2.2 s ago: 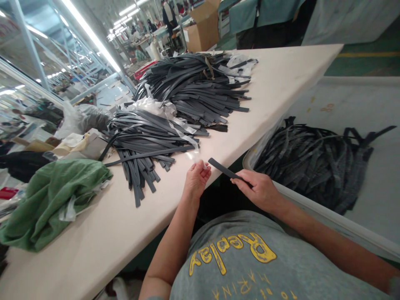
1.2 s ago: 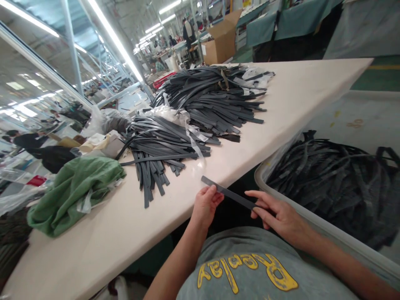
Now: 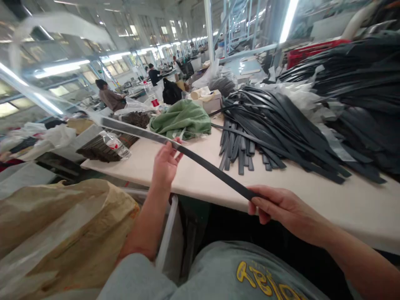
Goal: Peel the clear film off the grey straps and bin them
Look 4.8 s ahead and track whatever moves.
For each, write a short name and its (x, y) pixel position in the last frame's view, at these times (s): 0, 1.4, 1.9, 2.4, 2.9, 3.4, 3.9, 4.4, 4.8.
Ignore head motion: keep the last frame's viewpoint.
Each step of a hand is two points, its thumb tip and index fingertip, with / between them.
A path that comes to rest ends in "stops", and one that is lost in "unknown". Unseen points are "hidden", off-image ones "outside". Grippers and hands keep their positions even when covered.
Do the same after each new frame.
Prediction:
dark grey strap: (194, 157) (247, 220) (236, 208) (230, 206) (232, 223) (215, 204) (220, 211) (226, 210) (224, 210)
clear film sleeve: (78, 112) (211, 181) (194, 168) (202, 179) (200, 192) (196, 187) (204, 194) (216, 202) (218, 204)
left hand: (169, 142)/(172, 143) (229, 203)/(234, 203) (180, 165)/(177, 161) (204, 196)/(213, 201) (214, 203)/(215, 205) (225, 211)/(227, 210) (212, 199)/(214, 200) (220, 202)/(221, 203) (219, 199)/(219, 201)
right hand: (250, 200)/(241, 201) (268, 242)/(275, 260) (263, 235)/(268, 251) (247, 226)/(249, 238) (256, 243)/(255, 253) (230, 220)/(235, 233) (228, 226)/(229, 231) (235, 225)/(239, 237) (235, 225)/(238, 236)

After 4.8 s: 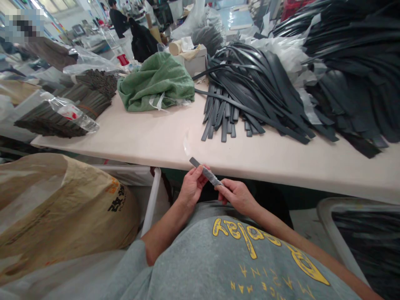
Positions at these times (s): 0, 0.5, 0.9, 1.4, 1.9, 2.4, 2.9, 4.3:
dark grey strap: (208, 175) (214, 176) (209, 165) (211, 169) (216, 169) (218, 168) (219, 170) (304, 174)
clear film sleeve: (202, 170) (203, 164) (202, 158) (211, 169) (216, 169) (219, 170) (221, 172) (302, 183)
left hand: (203, 165)/(204, 167) (200, 156)/(201, 158) (217, 168)/(220, 169) (210, 163)/(210, 163) (214, 163)/(216, 164) (214, 163)/(216, 164) (216, 162)/(216, 163) (316, 161)/(306, 162)
right hand: (217, 186)/(220, 195) (229, 195)/(226, 194) (219, 178)/(222, 189) (219, 181)/(221, 190) (222, 179)/(222, 189) (225, 179)/(224, 187) (224, 181)/(222, 187) (321, 129)/(295, 139)

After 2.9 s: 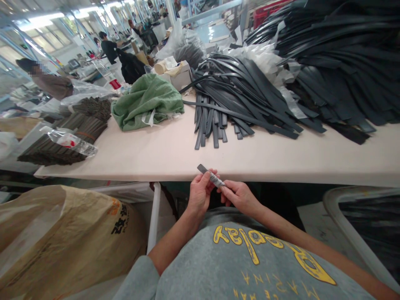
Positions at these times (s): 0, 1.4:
dark grey strap: (213, 178) (288, 173)
clear film sleeve: (215, 179) (288, 183)
left hand: (209, 171)/(210, 171) (296, 160)/(289, 161)
right hand: (220, 189)/(219, 194) (291, 131)/(273, 142)

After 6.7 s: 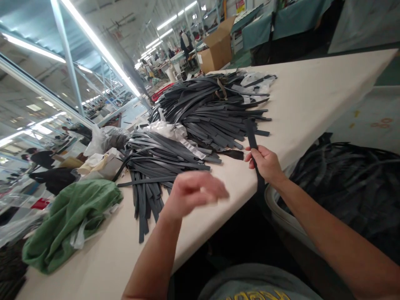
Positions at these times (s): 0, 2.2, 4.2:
dark grey strap: (258, 168) (226, 222) (185, 264)
right hand: (248, 148)/(245, 150) (223, 228)/(229, 233) (203, 257)/(199, 234)

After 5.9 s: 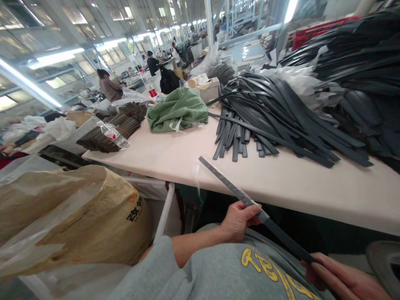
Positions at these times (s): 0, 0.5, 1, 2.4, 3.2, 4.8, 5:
dark grey strap: (262, 217) (256, 216) (243, 214) (217, 203) (227, 205) (262, 244) (260, 243)
clear film sleeve: (225, 181) (225, 179) (211, 211) (197, 199) (207, 200) (262, 244) (260, 243)
left hand: (260, 204)/(258, 208) (254, 208)/(257, 208) (224, 207)/(224, 215) (211, 199)/(212, 199) (211, 197)/(211, 199) (200, 183)/(206, 182) (236, 192)/(241, 193)

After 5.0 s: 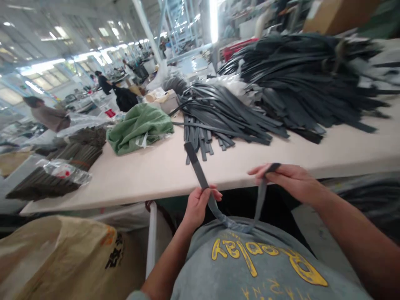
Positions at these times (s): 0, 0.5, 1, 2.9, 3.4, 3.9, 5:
dark grey strap: (236, 226) (280, 207) (395, 246) hidden hidden hidden hidden
clear film sleeve: (236, 226) (279, 223) (374, 254) hidden hidden hidden hidden
dark grey strap: hidden hidden hidden (229, 100) (230, 118) (292, 151) (345, 131)
left hand: (209, 189)/(214, 188) (276, 187)/(274, 180) (328, 245)/(329, 240) unknown
right hand: (267, 173)/(259, 180) (301, 162)/(278, 164) outside (248, 120)/(251, 118) (257, 148)/(256, 158) (321, 188)/(309, 178) (342, 140)/(334, 140)

